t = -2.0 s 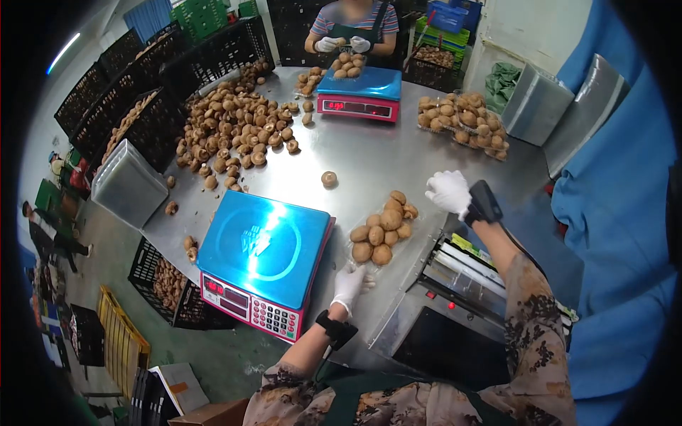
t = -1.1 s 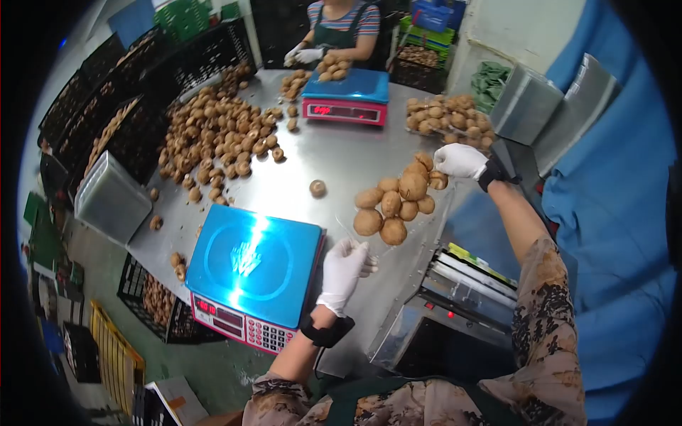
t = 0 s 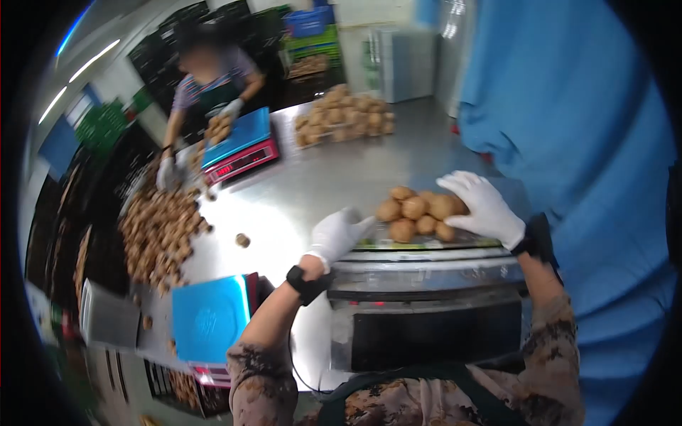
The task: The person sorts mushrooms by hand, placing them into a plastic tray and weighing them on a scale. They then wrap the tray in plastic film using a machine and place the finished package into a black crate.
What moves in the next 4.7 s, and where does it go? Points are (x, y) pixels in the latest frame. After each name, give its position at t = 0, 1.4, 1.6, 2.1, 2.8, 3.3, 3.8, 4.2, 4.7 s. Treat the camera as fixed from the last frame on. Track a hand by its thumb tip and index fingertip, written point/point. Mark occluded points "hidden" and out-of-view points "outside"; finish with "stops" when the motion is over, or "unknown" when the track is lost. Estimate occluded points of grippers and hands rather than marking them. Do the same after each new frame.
brown mushroom: hidden hidden hidden hidden (150, 250) (284, 342) (462, 214) (441, 206) (439, 202)
left hand: (371, 220)/(357, 225) (133, 318)/(130, 317) (156, 260)/(153, 256) (174, 233)/(171, 233) (145, 250)/(155, 251) (265, 342)/(283, 331) (261, 382)/(266, 379) (325, 303)/(331, 302) (371, 222)/(363, 222)
right hand: (453, 219)/(445, 183) (387, 348)/(396, 334) (304, 357)/(301, 345) (303, 363)/(311, 354) (294, 368)/(296, 354) (281, 356)/(285, 319) (460, 225)/(469, 197) (464, 209)/(471, 184) (481, 223)/(481, 221)

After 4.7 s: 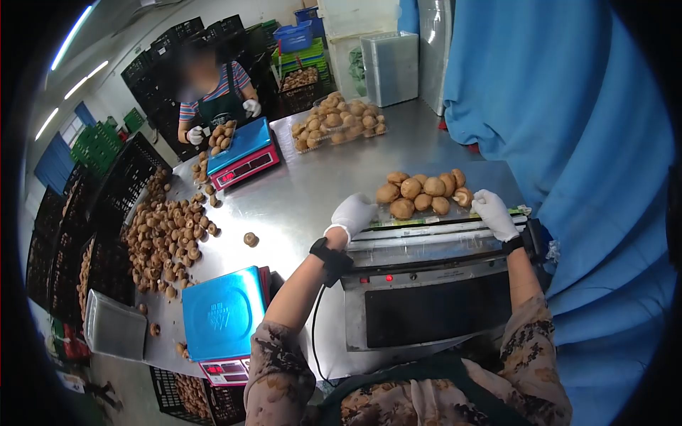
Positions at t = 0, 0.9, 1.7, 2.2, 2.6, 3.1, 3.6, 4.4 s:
clear plastic tray of mushrooms: (423, 195) (232, 311) (231, 309) (245, 298) (417, 209) (435, 193) stops
brown mushroom: (434, 186) (235, 306) (235, 303) (252, 291) (430, 201) (443, 188) stops
sheet of clear plastic film: hidden hidden hidden hidden hidden hidden (443, 246) (427, 164)
left hand: (374, 208)/(367, 209) (202, 332)/(204, 332) (170, 336)/(176, 337) (206, 320)/(207, 319) (357, 226)/(352, 228) (388, 210)/(375, 211) (384, 251)/(371, 259) (371, 132)/(381, 137)
right hand: (473, 203)/(473, 202) (276, 307)/(278, 304) (276, 308)/(276, 299) (295, 305)/(297, 295) (476, 222)/(474, 214) (482, 203)/(482, 198) (501, 232)/(509, 237) (483, 135)/(471, 135)

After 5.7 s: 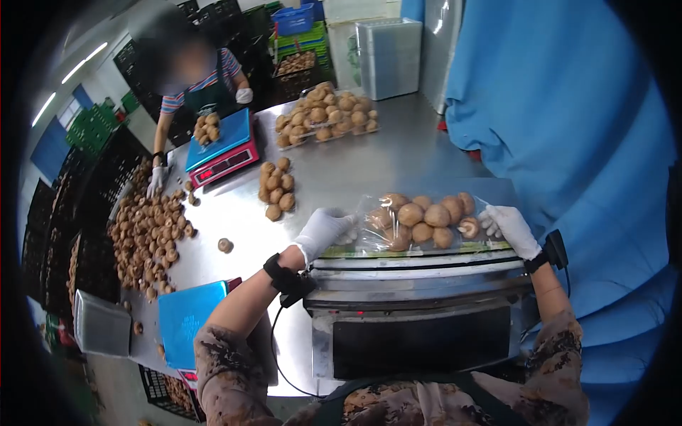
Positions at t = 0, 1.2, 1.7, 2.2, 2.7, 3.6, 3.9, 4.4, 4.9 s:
clear plastic tray of mushrooms: (420, 222) (419, 328) (405, 334) (383, 413) outside outside outside outside outside
sheet of clear plastic film: (420, 225) (419, 322) (408, 331) (387, 413) outside outside outside outside hidden
left hand: (357, 217)/(355, 225) (340, 313)/(350, 318) (344, 311)/(347, 314) (373, 420)/(392, 412) outside/(396, 414) outside outside (437, 425)/(434, 423) (415, 418)/(417, 415)
right hand: (488, 207)/(481, 222) (499, 308)/(494, 320) (466, 312)/(466, 309) (431, 409)/(418, 409) outside outside outside outside outside

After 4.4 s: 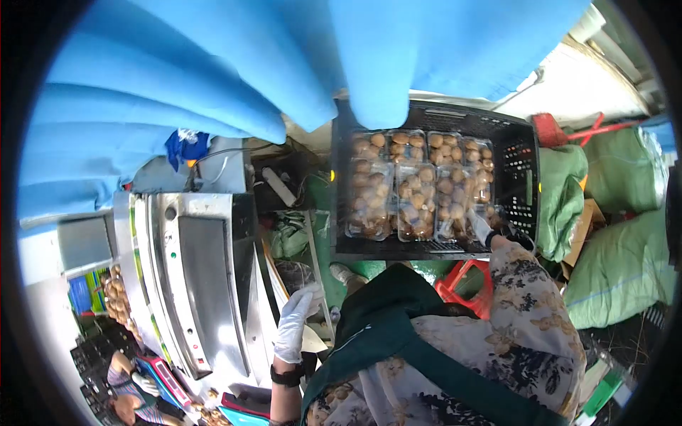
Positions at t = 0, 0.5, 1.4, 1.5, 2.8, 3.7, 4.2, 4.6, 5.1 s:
clear plastic tray of mushrooms: (456, 204) (432, 210) hidden hidden hidden hidden hidden hidden hidden
clear plastic tray of mushrooms: (166, 352) (166, 352) (171, 349) (173, 353) (194, 372) (138, 285) stops
sheet of clear plastic film: hidden hidden hidden hidden hidden hidden (162, 305) (160, 299) (112, 340)
left hand: (308, 294)/(317, 287) (198, 371)/(214, 358) (185, 344)/(185, 339) (187, 350)/(187, 345) (220, 386)/(224, 385) (148, 323)/(153, 322) (174, 362)/(182, 368) (169, 344)/(178, 345) (134, 389)/(146, 398)
right hand: (468, 207)/(463, 211) (426, 143)/(424, 136) (102, 342)/(101, 344) (110, 344)/(110, 346) (173, 356)/(172, 350) (127, 248)/(134, 239) (131, 232)/(135, 218) (138, 236)/(145, 234) (71, 228)/(83, 226)

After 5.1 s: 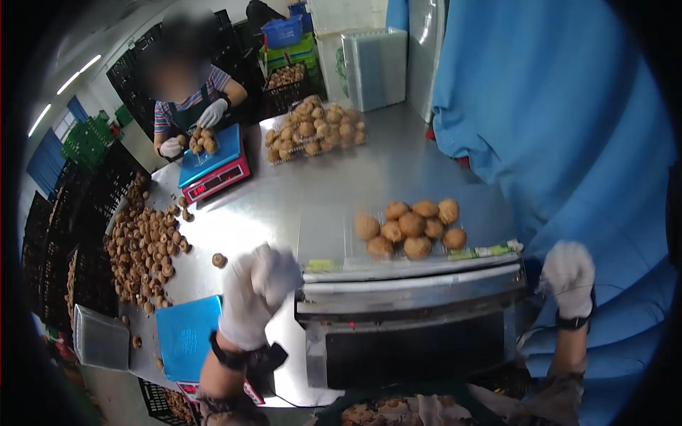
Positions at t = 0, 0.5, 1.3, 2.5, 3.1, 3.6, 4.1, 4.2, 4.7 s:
clear plastic tray of mushrooms: (410, 229) (409, 232) (409, 231) (415, 342) (415, 345) (433, 394) outside outside outside
sheet of clear plastic film: (418, 272) (402, 227) (408, 232) (416, 335) (415, 342) (435, 392) outside outside outside
left hand: (260, 245)/(254, 284) (356, 199)/(360, 205) (349, 221)/(348, 226) (347, 337)/(353, 349) (328, 328)/(331, 331) (392, 376)/(410, 366) (363, 421)/(382, 423) (381, 424)/(398, 419) outside
right hand: (577, 243)/(574, 274) (461, 200)/(450, 200) (468, 219)/(467, 228) (477, 329)/(473, 340) (489, 319)/(488, 328) (461, 397)/(435, 397) outside outside outside

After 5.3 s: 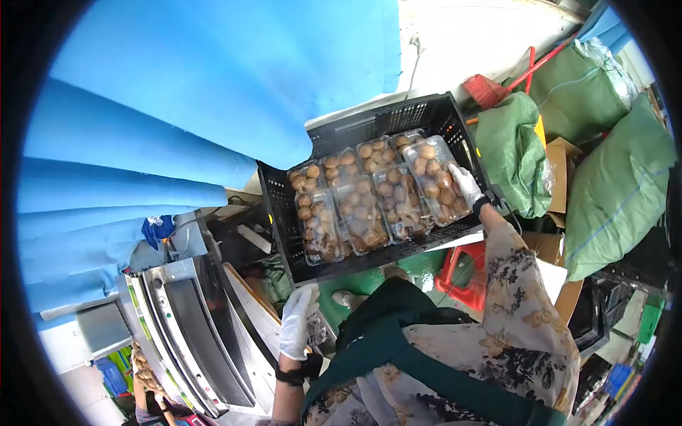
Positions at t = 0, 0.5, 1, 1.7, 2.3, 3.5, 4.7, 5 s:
clear plastic tray of mushrooms: (437, 181) (438, 192) (422, 186) hidden hidden hidden hidden hidden
clear plastic tray of mushrooms: (148, 376) (148, 376) (148, 376) (148, 376) (166, 375) (175, 376) (154, 345) (164, 328)
clear plastic tray of mushrooms: hidden hidden hidden outside (187, 401) stops
clear plastic tray of mushrooms: hidden hidden hidden (149, 400) (164, 362) (166, 367) stops
sheet of clear plastic film: (437, 181) (438, 192) (422, 186) hidden hidden hidden hidden hidden
left hand: (306, 290)/(313, 285) (311, 300)/(318, 296) (317, 303)/(319, 298) outside/(175, 424) (182, 409)/(191, 411) (180, 399)/(187, 389) (166, 401)/(171, 399) (164, 379)/(172, 379)
right hand: (449, 165)/(446, 170) (446, 178)/(455, 184) (411, 222)/(397, 199) unknown

